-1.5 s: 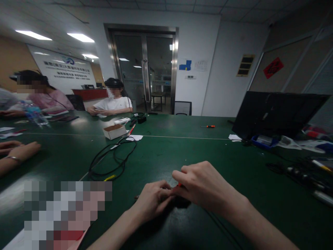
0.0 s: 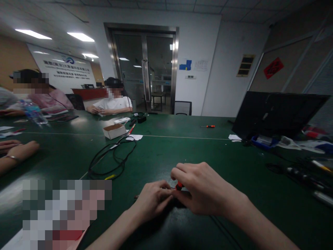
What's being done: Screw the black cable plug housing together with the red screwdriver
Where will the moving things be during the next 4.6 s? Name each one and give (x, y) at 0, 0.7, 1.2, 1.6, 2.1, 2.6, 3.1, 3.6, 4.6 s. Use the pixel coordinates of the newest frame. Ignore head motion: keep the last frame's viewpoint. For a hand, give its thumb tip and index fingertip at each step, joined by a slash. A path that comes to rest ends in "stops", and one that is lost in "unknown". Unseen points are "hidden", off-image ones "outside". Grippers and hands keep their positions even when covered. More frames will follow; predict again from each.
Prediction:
right hand: (177, 189)/(178, 186) (175, 186)/(180, 185) (177, 184)/(177, 185) (182, 192)/(178, 191) (176, 187)/(179, 184) (176, 185)/(177, 183) (185, 192)/(177, 188) (172, 188)/(179, 184) (182, 189)/(177, 185)

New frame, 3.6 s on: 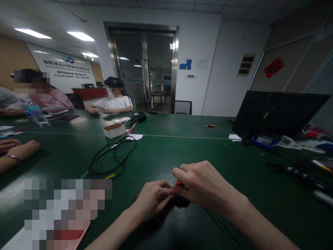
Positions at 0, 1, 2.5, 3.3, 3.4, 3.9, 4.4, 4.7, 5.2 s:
right hand: (172, 187)/(179, 183) (182, 188)/(177, 184) (178, 186)/(179, 182) (176, 183)/(178, 181) (175, 184)/(179, 181) (181, 186)/(177, 183) (175, 188)/(180, 183) (182, 187)/(178, 183) (175, 185)/(181, 181)

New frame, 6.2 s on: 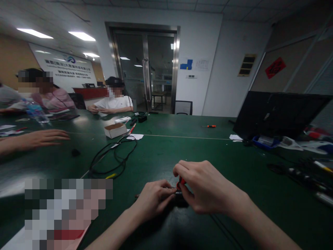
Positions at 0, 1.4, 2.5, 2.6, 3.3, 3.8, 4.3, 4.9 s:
right hand: (183, 185)/(180, 183) (176, 183)/(180, 179) (180, 183)/(178, 181) (179, 183)/(178, 180) (175, 182)/(174, 180) (175, 194)/(179, 192) (176, 173)/(175, 174) (176, 180)/(175, 175)

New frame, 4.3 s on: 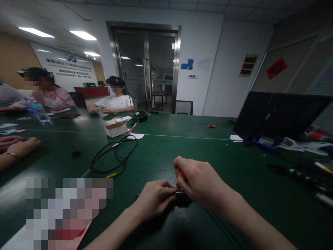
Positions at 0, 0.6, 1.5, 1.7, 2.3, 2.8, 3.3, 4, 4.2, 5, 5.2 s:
right hand: (176, 173)/(175, 173) (176, 179)/(175, 175) (174, 171)/(178, 168) (177, 173)/(178, 169) (168, 182)/(176, 185) (173, 177)/(178, 173) (178, 186)/(175, 187) (172, 171)/(175, 173) (171, 178)/(177, 174) (173, 172)/(173, 173) (174, 173)/(176, 173)

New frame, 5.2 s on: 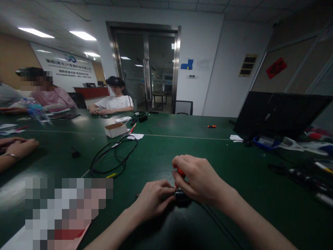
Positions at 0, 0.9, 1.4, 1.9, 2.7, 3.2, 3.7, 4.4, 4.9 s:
red screwdriver: (180, 174) (182, 177) (181, 174) (178, 171) (178, 168) (176, 168) (176, 168) (178, 166) (175, 166)
left hand: (174, 197)/(177, 200) (173, 197)/(176, 199) (174, 197)/(178, 198) (174, 197)/(178, 196) (172, 203)/(177, 193) stops
right hand: (174, 173)/(175, 173) (174, 189)/(179, 187) (173, 171)/(178, 170) (176, 175)/(174, 165) (174, 170)/(172, 156) (176, 168)/(170, 159) (174, 169)/(173, 157) (174, 164)/(175, 153) (174, 163)/(171, 156)

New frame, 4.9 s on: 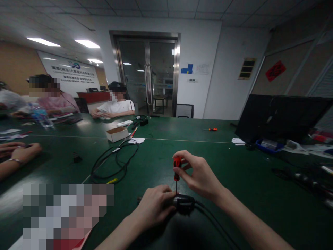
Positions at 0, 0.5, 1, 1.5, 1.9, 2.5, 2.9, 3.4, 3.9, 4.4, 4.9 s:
left hand: (173, 209)/(178, 198) (173, 208)/(178, 199) (173, 208)/(178, 200) (173, 209)/(178, 199) (175, 204)/(179, 199) (175, 201)/(177, 202) (176, 199)/(178, 202) (176, 199)/(178, 201) (175, 199)/(178, 201) (176, 202)/(178, 201) (176, 202)/(178, 201)
right hand: (176, 168)/(173, 162) (177, 166)/(172, 160) (176, 167)/(178, 158) (177, 166)/(172, 159) (177, 167)/(177, 158) (176, 173)/(175, 168) (177, 175)/(173, 168) (177, 175)/(177, 166) (176, 174)/(174, 166) (178, 173)/(179, 164) (179, 172)/(171, 164)

